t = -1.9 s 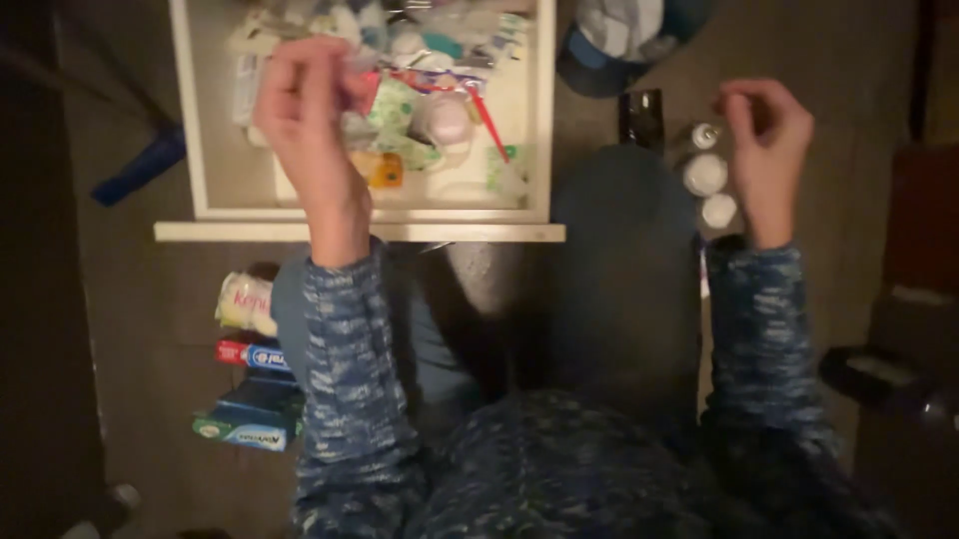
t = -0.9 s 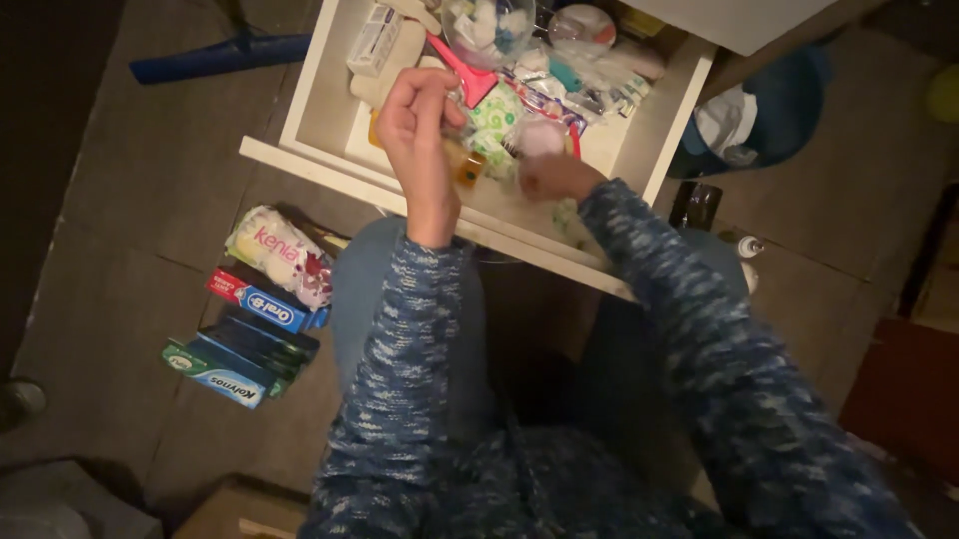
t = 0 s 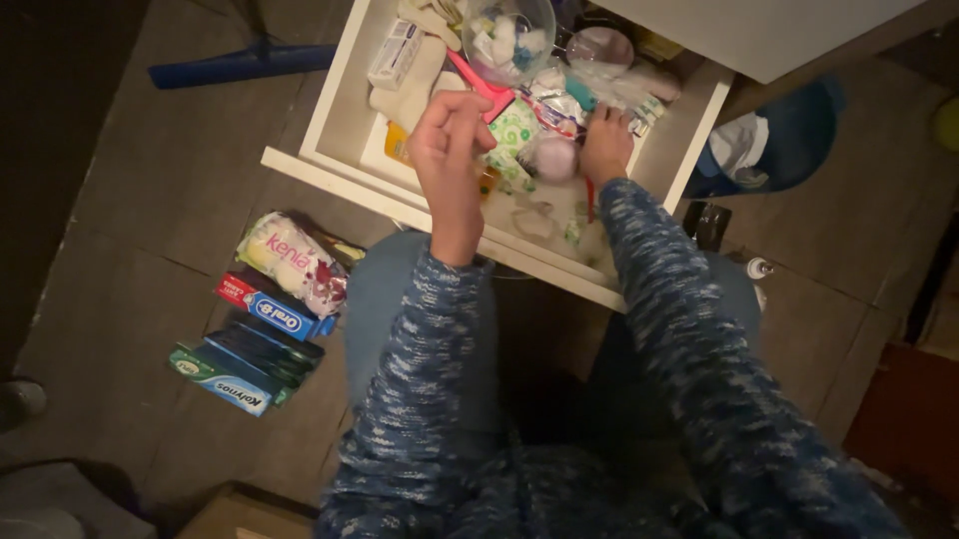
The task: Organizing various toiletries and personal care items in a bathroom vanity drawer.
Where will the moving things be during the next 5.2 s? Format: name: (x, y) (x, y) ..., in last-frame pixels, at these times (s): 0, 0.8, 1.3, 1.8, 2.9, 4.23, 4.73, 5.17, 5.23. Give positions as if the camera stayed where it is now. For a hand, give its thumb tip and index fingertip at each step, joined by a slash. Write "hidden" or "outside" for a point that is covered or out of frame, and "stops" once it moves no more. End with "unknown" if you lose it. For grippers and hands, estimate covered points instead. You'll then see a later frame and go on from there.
metal nail clipper: hidden (582, 157) (576, 151) (573, 147) (609, 160) hidden hidden hidden hidden
left hand: (472, 103)/(487, 107) (570, 141)/(575, 125) (575, 166)/(575, 122) (562, 145)/(554, 107) (576, 165)/(578, 166) (497, 120)/(508, 132) (320, 125)/(366, 122) (282, 134)/(333, 122) (280, 134)/(332, 123)
right hand: (580, 142)/(604, 107) (585, 181)/(573, 159) (576, 184)/(570, 171) (577, 184)/(585, 147) (602, 171)/(615, 141) unknown

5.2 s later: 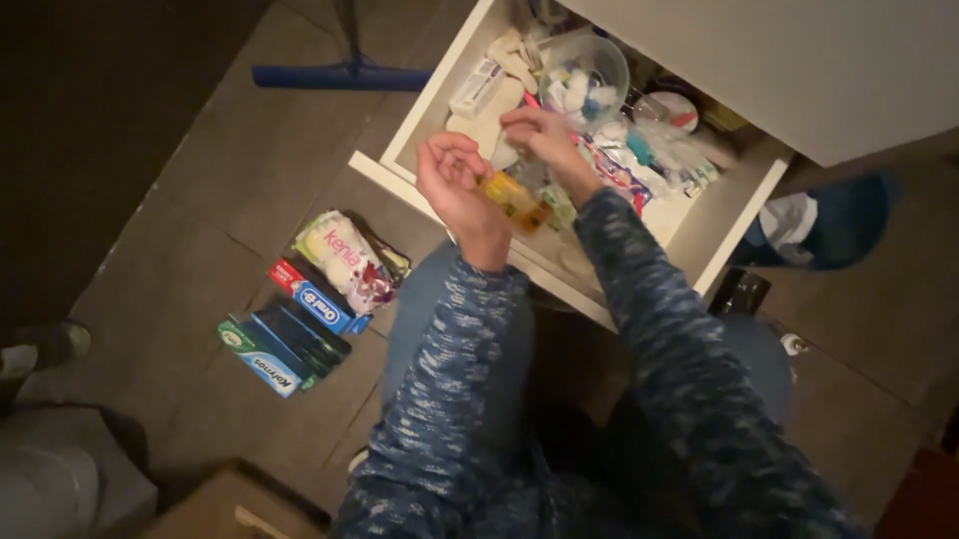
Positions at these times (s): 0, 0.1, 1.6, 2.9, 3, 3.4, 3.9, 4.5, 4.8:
white Curitas bandage box: (477, 87) (477, 87) (617, 175) (633, 220) (646, 217) (625, 194) (633, 181) (762, 49) outside
left hand: (417, 147)/(463, 147) (415, 148)/(462, 148) (610, 203)/(606, 146) (617, 230)/(623, 212) (626, 230)/(633, 189) (610, 181)/(607, 147) (612, 170)/(612, 131) outside outside
right hand: (509, 130)/(503, 121) (497, 120)/(489, 108) (640, 227)/(695, 159) (643, 226)/(676, 191) (653, 223)/(688, 178) (645, 224)/(684, 166) (646, 215)/(679, 165) (904, 135)/outside unknown

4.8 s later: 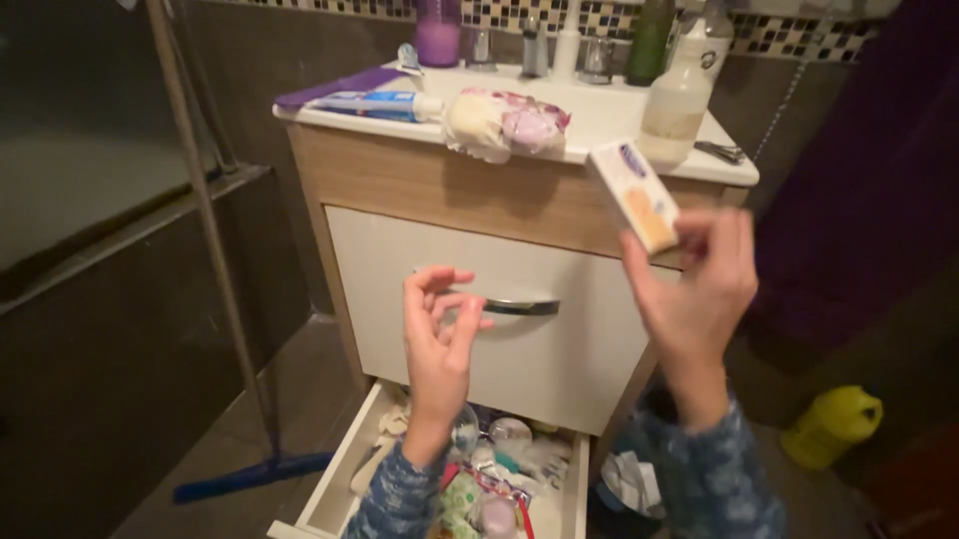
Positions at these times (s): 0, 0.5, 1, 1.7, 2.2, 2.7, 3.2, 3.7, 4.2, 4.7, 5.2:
white Curitas bandage box: (635, 196) (584, 131) hidden hidden hidden hidden hidden hidden hidden hidden hidden
wrapped round pink soap: (498, 515) (498, 515) (498, 515) (498, 515) (500, 510) (498, 497) (490, 476) (502, 463) (508, 481) (501, 491) (486, 486)
left hand: (476, 301)/(453, 271) (427, 363)/(419, 342) (387, 432)/(390, 422) (395, 457)/(404, 464) (405, 455)/(414, 464) (448, 460)/(451, 457) (512, 506)/(501, 475) (520, 507)/(505, 455) (501, 488)/(505, 473) (501, 489)/(505, 479) (490, 479)/(495, 472)
right hand: (623, 239)/(672, 229) (556, 156)/(615, 122) (606, 347)/(617, 339) (516, 527)/(513, 498) outside/(512, 487) (517, 516)/(523, 489) (518, 506)/(527, 471) (539, 478)/(533, 450) (545, 472)/(532, 478) (536, 481)/(525, 479) (531, 473)/(516, 468)

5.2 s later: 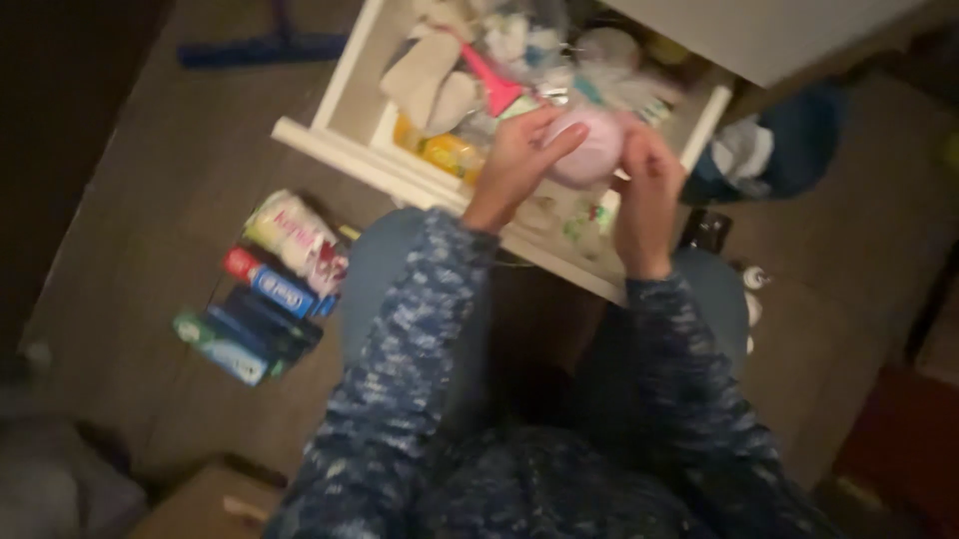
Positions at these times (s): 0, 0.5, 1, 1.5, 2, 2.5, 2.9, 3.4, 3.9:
wrapped round pink soap: (583, 145) (154, 199) (270, 230) (251, 227) (257, 215) stops
green and white wrapped pad: (524, 119) (524, 119) (524, 119) (524, 119) (521, 121) (518, 123) (528, 106) (445, 95) (458, 96)
green and white wrapped pad: (519, 160) (519, 160) (519, 160) (519, 160) hidden hidden hidden (525, 143) (545, 104)
left hand: (581, 129)/(587, 119) (138, 213)/(144, 198) (253, 224)/(240, 232) (237, 211)/(220, 231) (420, 55)/(394, 39) (437, 75)/(424, 60) (531, 111)/(497, 77) (434, 87)/(418, 69) (460, 89)/(435, 72)
right hand: (638, 133)/(616, 120) (634, 158)/(610, 126) (605, 151)/(582, 123) (604, 139)/(580, 113) (511, 148)/(518, 135) (528, 154)/(536, 147) (553, 113)/(554, 105) (508, 134)/(496, 108) (557, 100)/(546, 87)

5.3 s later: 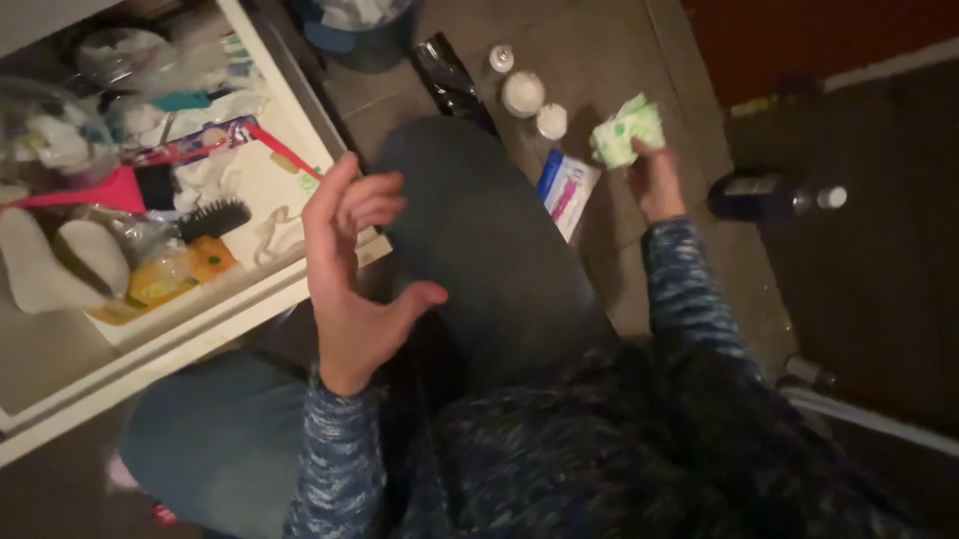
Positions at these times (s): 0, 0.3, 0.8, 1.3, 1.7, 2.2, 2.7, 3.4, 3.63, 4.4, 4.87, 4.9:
green and white wrapped pad: (625, 135) (587, 200) (585, 231) (570, 215) hidden hidden hidden hidden hidden hidden hidden hidden
green and white wrapped pad: (632, 129) (593, 197) (589, 229) (572, 213) hidden hidden hidden hidden hidden hidden hidden hidden
yellow Garnier Fructis bottle: (168, 279) (168, 279) (168, 279) (168, 279) (168, 279) (168, 279) (187, 300) (189, 296) (212, 288) (214, 283) (272, 162) (270, 162)
left hand: (456, 293)/(342, 171) (487, 282)/(413, 187) (488, 278)/(421, 198) (286, 258)/(260, 229) outside outside outside outside outside outside (121, 272)/(106, 272) (147, 268)/(131, 256)
right hand: (631, 138)/(626, 124) (590, 200)/(590, 199) (589, 225)/(588, 228) (599, 173)/(605, 171) (351, 105)/(343, 93) (187, 220)/(184, 207) (159, 310)/(128, 304) (179, 318)/(155, 266) (173, 336)/(134, 287) (184, 324)/(138, 272) (144, 146)/(121, 112) (140, 130)/(122, 98)

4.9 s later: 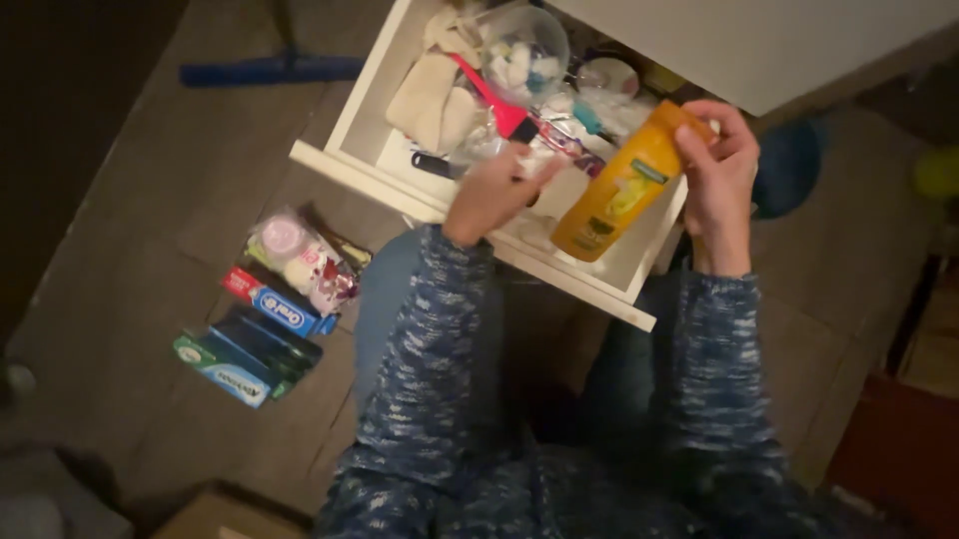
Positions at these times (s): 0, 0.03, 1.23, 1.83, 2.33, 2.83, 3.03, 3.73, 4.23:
yellow Garnier Fructis bottle: (631, 181) (631, 181) (658, 168) (591, 105) (544, 109) (539, 147) (539, 153) stops
left hand: (554, 166)/(530, 151) (570, 180)/(552, 159) (590, 173)/(623, 139) (557, 135)/(544, 76) (519, 116)/(560, 91) (496, 112)/(568, 102) (495, 114)/(565, 105) (497, 117)/(565, 106) (530, 136)/(559, 116)
right hand: (670, 135)/(682, 110) (684, 129)/(696, 107) (785, 178)/(694, 130) (607, 222)/(636, 130) (540, 242)/(581, 169) (552, 235)/(587, 176) (570, 218)/(582, 185) stops

